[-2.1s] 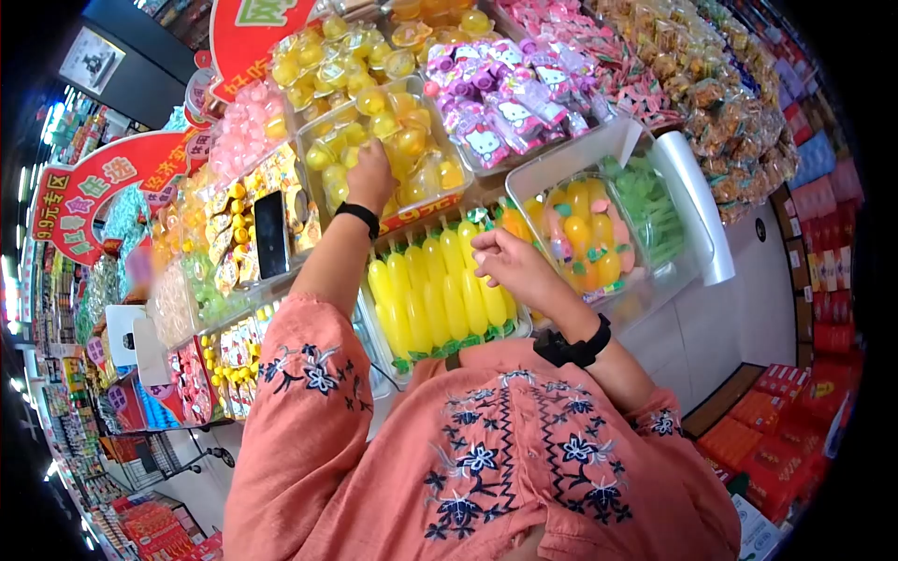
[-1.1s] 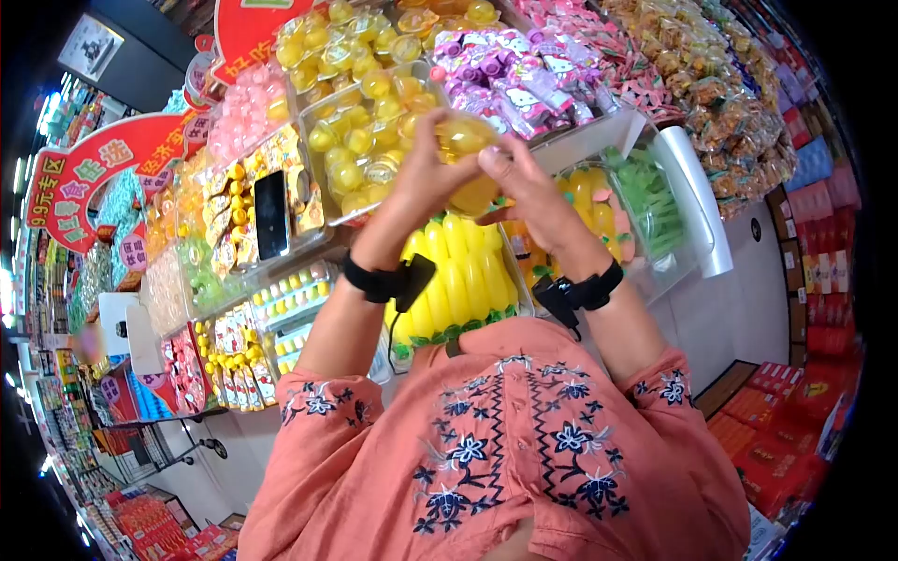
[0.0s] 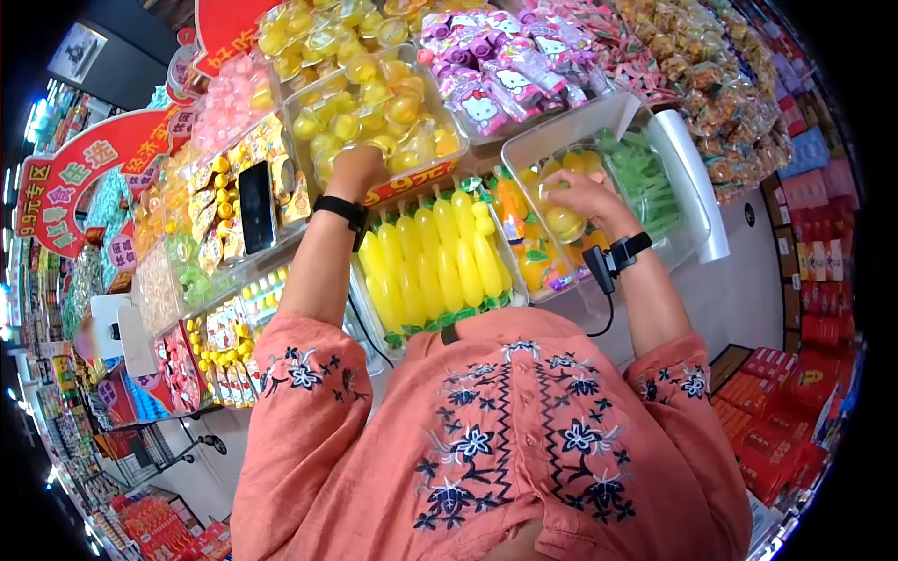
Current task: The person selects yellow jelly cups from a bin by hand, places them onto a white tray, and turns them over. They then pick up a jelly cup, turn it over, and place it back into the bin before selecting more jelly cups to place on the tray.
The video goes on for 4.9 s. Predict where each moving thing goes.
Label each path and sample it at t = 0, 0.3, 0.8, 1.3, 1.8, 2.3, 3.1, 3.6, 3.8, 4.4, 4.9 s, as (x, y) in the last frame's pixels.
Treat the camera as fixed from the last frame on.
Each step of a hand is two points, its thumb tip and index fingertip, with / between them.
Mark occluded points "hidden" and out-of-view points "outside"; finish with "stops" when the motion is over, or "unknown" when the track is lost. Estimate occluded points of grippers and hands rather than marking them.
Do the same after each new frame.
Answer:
yellow jelly cup: hidden hidden hidden hidden hidden (467, 207) (496, 206) (585, 188) (581, 199) hidden hidden
yellow jelly cup: hidden hidden hidden hidden hidden hidden (482, 162) (575, 158) (572, 167) hidden hidden
left hand: (380, 170)/(374, 166) (382, 166)/(378, 164) (365, 141)/(363, 144) (384, 161)/(375, 160) (360, 142)/(360, 146) (353, 155)/(331, 129) (473, 155)/(462, 147) (366, 157)/(350, 141) (366, 180)/(353, 163) (350, 171)/(344, 164) (496, 144)/(498, 138)
right hand: (546, 197)/(547, 186) (548, 198)/(546, 196) (581, 162)/(571, 158) (477, 195)/(470, 192) (461, 168)/(451, 171) (469, 161)/(448, 179) (486, 169)/(474, 147) (568, 165)/(571, 142) (565, 177)/(569, 154) (564, 166)/(568, 159) (526, 145)/(501, 147)

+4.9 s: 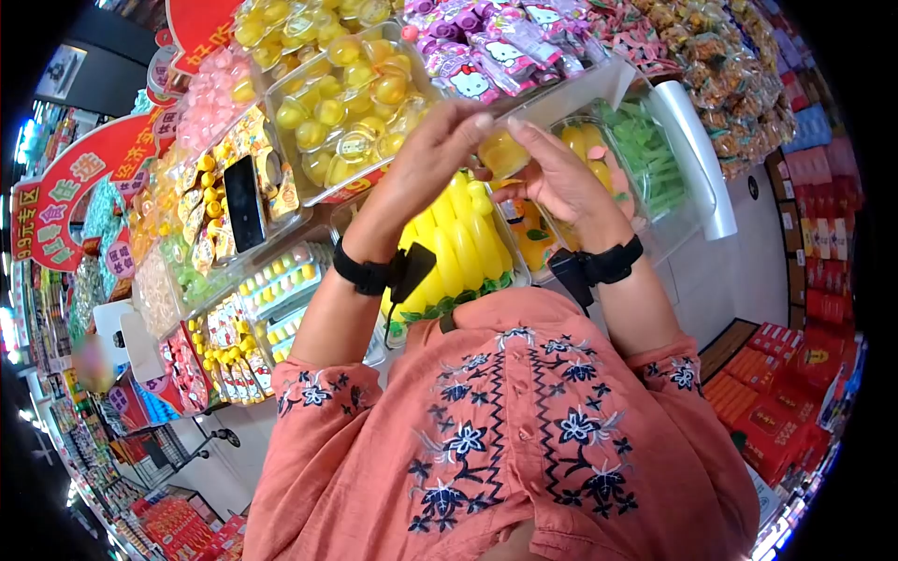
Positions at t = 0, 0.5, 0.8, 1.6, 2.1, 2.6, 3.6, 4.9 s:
yellow jelly cup: (502, 151) (583, 155) (583, 166) hidden hidden hidden hidden hidden
yellow jelly cup: hidden (432, 121) (431, 120) (462, 132) (564, 156) (577, 173) hidden hidden
clear plastic wrapper: hidden hidden hidden (455, 155) (455, 161) (432, 197) (413, 251) (413, 251)
left hand: (487, 123)/(489, 115) (430, 135)/(427, 103) (433, 138)/(424, 105) (461, 148)/(460, 131) (423, 165)/(423, 132) (409, 198)/(406, 159) (362, 159)/(348, 140) (385, 153)/(369, 128)
right hand: (520, 123)/(493, 125) (572, 157)/(584, 144) (571, 156)/(583, 144) (508, 121)/(485, 126) (555, 126)/(546, 121) (571, 185)/(579, 151) (487, 168)/(482, 154) (455, 191)/(452, 185)

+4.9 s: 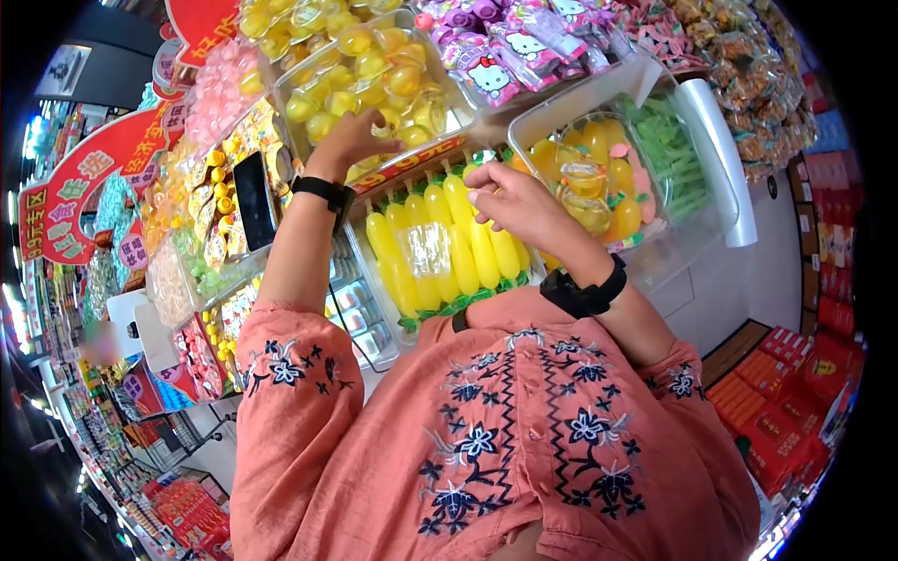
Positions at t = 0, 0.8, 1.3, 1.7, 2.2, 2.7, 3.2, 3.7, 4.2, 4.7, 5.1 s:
handful of yellow jelly cups: hidden hidden hidden hidden hidden (430, 111) (596, 151) (602, 137) stops
left hand: (399, 148)/(382, 121) (422, 149)/(404, 125) (419, 133)/(401, 128) (400, 134)/(399, 133) (390, 124)/(393, 121) (425, 96)/(438, 77) (608, 131)/(597, 125) (588, 136)/(573, 111) (403, 49)/(377, 17) (431, 73)/(415, 33) (425, 84)/(408, 59)
right hand: (473, 196)/(470, 187) (484, 198)/(480, 192) (482, 202)/(477, 196) (485, 201)/(479, 195) (492, 199)/(483, 194) (542, 151)/(526, 132) (641, 156)/(629, 143) (639, 156)/(628, 147) (634, 148)/(630, 133) (585, 155)/(580, 137) (572, 165)/(563, 146)

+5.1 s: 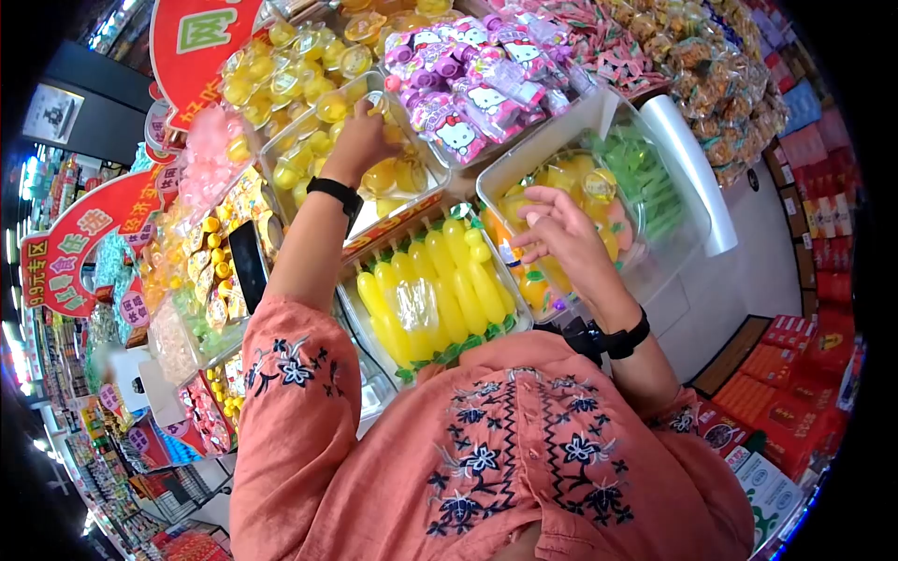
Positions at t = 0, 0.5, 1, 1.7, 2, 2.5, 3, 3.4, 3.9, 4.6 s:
yellow jelly cup: hidden (401, 180) (506, 258) (602, 189) (595, 197) stops
left hand: (399, 147)/(381, 123) (418, 185)/(397, 175) (440, 332)/(417, 273) (238, 101)/(237, 80) (325, 166)/(320, 156) (339, 193)/(338, 193) (310, 184)/(309, 182) (332, 198)/(333, 190) (333, 191)/(332, 190) (291, 182)/(288, 184)
right hand: (535, 215)/(527, 197) (506, 221)/(493, 207) (515, 228)/(487, 231) (589, 195)/(598, 169) (584, 203)/(594, 177) (592, 193)/(599, 178) (557, 202)/(559, 176) (511, 227)/(513, 197) (494, 246)/(497, 221) (481, 250)/(482, 223)

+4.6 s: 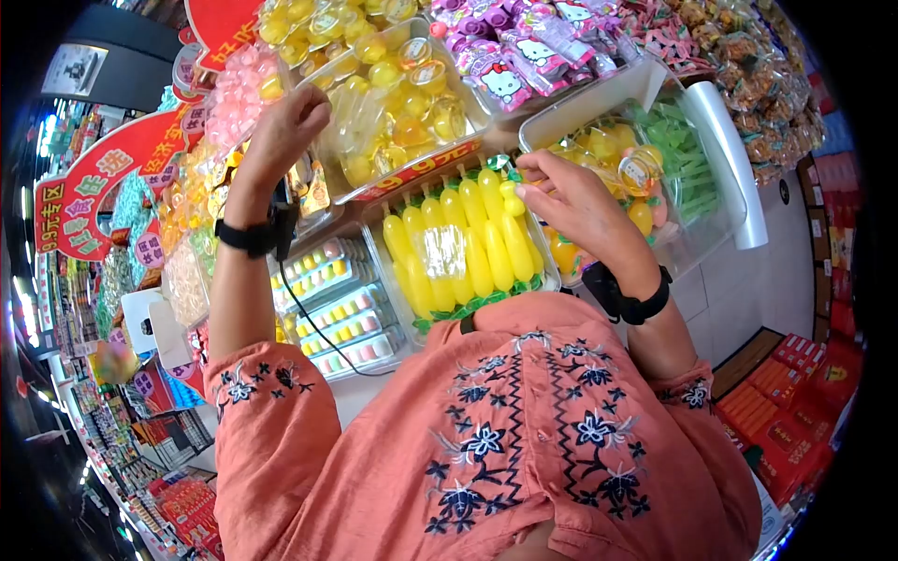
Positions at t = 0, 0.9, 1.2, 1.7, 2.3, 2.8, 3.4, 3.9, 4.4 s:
clear plastic wrapper: (354, 123) (481, 242) (488, 236) stops
handful of yellow jelly cups: hidden hidden hidden hidden (394, 116) (602, 140) (577, 138) stops
left hand: (327, 108)/(323, 111) (393, 108)/(369, 81) (405, 93)/(371, 87) (409, 102)/(373, 96) (417, 74)/(401, 74) (613, 147)/(593, 115) (408, 90)/(389, 61) (414, 100)/(395, 76) (436, 89)/(423, 57)
right hand: (524, 191)/(526, 165) (498, 216)/(502, 189) (499, 215)/(502, 193) (496, 221)/(498, 196) (511, 185)/(512, 166) (622, 139)/(613, 135) (609, 138)/(620, 119) (589, 145)/(596, 121) (579, 147)/(584, 122)

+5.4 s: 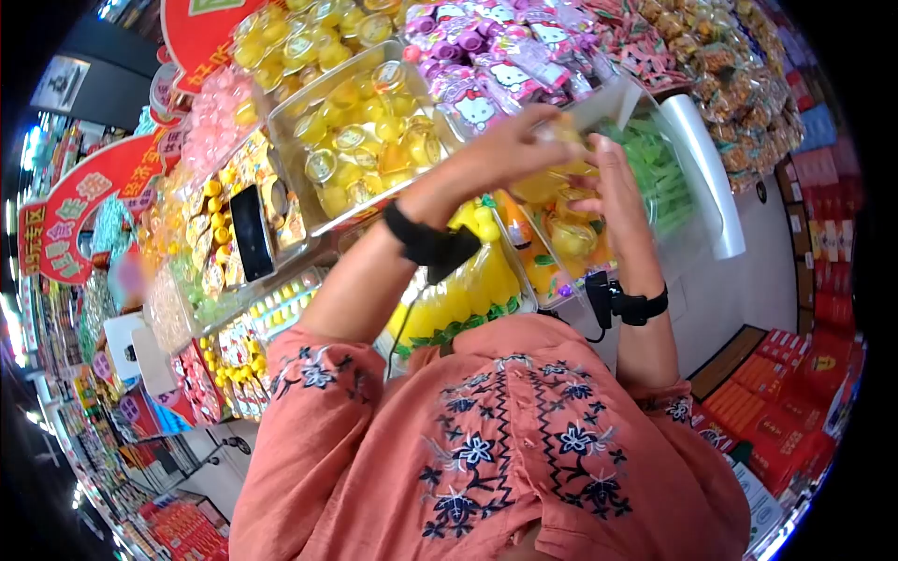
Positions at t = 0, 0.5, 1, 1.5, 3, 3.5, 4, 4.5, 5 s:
handful of yellow jelly cups: (551, 158) (567, 171) (567, 171) (567, 171) (567, 171) (567, 171) (567, 171) (567, 171) hidden
handful of yellow jelly cups: hidden hidden (378, 156) (381, 155) (382, 157) (379, 158) (375, 155) (374, 143) (566, 153)
left hand: (572, 150)/(557, 117) (405, 120)/(387, 98) (367, 130)/(342, 134) (379, 125)/(352, 128) (389, 128)/(371, 132) (379, 127)/(376, 133) (379, 123)/(381, 131) (366, 102)/(375, 108) (565, 95)/(562, 99)
right hand: (608, 145)/(592, 141) (622, 155)/(630, 140) (397, 140)/(421, 115) (389, 136)/(431, 117) (387, 120)/(390, 129) (379, 128)/(391, 123) (379, 139)/(393, 120) (382, 128)/(392, 112) (582, 124)/(587, 112)

